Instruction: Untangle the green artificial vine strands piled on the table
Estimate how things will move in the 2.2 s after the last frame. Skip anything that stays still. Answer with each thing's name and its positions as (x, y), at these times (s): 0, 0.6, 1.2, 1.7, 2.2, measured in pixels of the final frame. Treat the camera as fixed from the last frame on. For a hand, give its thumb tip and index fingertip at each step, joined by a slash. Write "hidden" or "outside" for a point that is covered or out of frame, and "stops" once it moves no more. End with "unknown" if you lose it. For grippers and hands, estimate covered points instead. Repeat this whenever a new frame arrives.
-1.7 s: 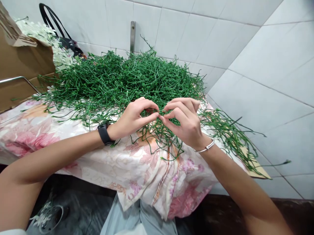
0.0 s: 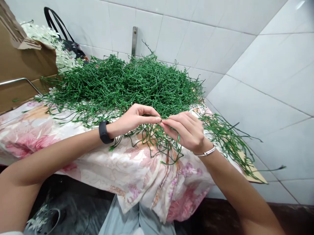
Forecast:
right hand: (164, 127)/(162, 126) (167, 114)/(167, 119) (166, 121)/(164, 114) (172, 126)/(162, 120) (170, 128)/(164, 128)

